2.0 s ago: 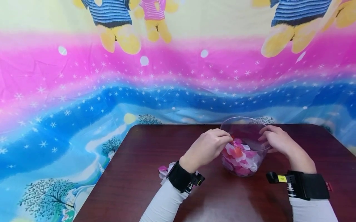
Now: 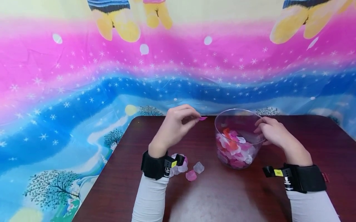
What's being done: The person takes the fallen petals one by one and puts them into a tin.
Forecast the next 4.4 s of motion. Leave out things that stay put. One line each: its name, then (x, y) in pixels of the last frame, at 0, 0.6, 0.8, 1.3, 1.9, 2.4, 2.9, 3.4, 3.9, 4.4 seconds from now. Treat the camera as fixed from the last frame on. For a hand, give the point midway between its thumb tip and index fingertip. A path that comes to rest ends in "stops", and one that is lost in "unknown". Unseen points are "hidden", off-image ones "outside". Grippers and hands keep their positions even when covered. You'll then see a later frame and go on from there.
magenta petal: (202, 118) (232, 135) hidden hidden hidden hidden hidden hidden hidden hidden
white petal: (199, 168) (199, 168) (199, 168) (199, 168) (200, 166) (205, 147) (224, 129) hidden hidden hidden
left hand: (201, 120) (233, 137) (220, 136) (199, 160) (201, 168) (205, 149) (220, 131) (224, 137) (174, 128) (181, 160)

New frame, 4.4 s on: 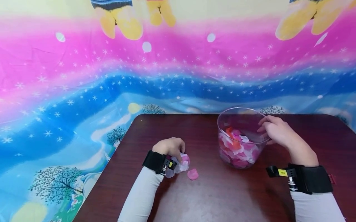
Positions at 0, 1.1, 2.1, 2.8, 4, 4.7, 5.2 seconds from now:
pale pink petal: (179, 157) (186, 132) (233, 133) hidden hidden hidden hidden
white petal: hidden (180, 153) (180, 153) (180, 153) (181, 149) (239, 126) hidden
left hand: (183, 159) (188, 135) (233, 135) (193, 125) (182, 148) (238, 124) (250, 117)

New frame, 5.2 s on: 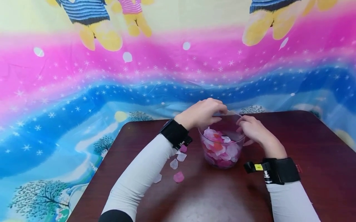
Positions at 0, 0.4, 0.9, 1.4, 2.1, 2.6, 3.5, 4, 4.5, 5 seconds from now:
magenta petal: (184, 149) (184, 149) (184, 149) (184, 147) (183, 141) (187, 127) (220, 126) hidden hidden hidden
left hand: (225, 118) (194, 116) (177, 139) (185, 150) (184, 144) (188, 129) (222, 127) (206, 122) (162, 153) (146, 162)

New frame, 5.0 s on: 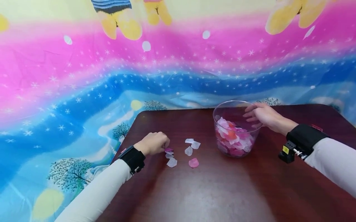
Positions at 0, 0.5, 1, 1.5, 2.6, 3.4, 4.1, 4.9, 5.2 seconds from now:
magenta petal: (169, 150) (169, 151) (170, 137) (204, 111) hidden hidden hidden hidden hidden
white petal: hidden hidden (168, 152) (168, 152) (168, 152) (169, 152) (172, 149) (212, 112) (238, 111)
left hand: (163, 149) (169, 153) (169, 139) (200, 112) (204, 118) (168, 155) (174, 153) (212, 115) (238, 114)

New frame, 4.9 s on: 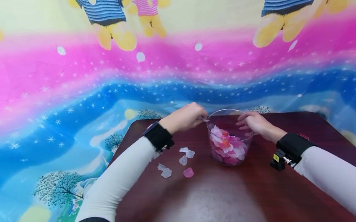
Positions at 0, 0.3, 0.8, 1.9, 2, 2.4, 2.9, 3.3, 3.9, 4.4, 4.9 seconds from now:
white petal: (205, 120) (230, 119) hidden hidden hidden hidden hidden hidden hidden hidden hidden
white petal: (161, 167) (161, 167) (161, 167) (165, 162) (167, 159) (188, 128) (240, 121) hidden hidden hidden hidden
white petal: (166, 173) (166, 173) (166, 173) (166, 173) (166, 173) (166, 173) (166, 173) (166, 173) (166, 173) (169, 168) (186, 133)
left hand: (205, 122) (231, 122) (225, 113) (166, 163) (167, 160) (188, 132) (236, 124) (221, 118) (171, 164) (172, 170) (188, 135)

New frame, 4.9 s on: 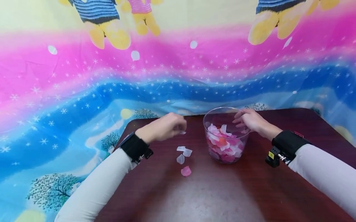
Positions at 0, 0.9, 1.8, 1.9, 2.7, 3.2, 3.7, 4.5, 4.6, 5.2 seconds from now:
pink petal: (186, 171) (186, 171) (187, 172) (188, 172) (203, 131) (234, 123) hidden hidden hidden hidden
white petal: (180, 159) (180, 159) (180, 159) (180, 159) (180, 159) (180, 159) (180, 159) (181, 160) (181, 160) (192, 135)
left hand: (185, 134) (226, 118) (188, 171) (189, 174) (201, 135) (233, 124) (223, 113) (183, 160) (183, 162) (193, 136)

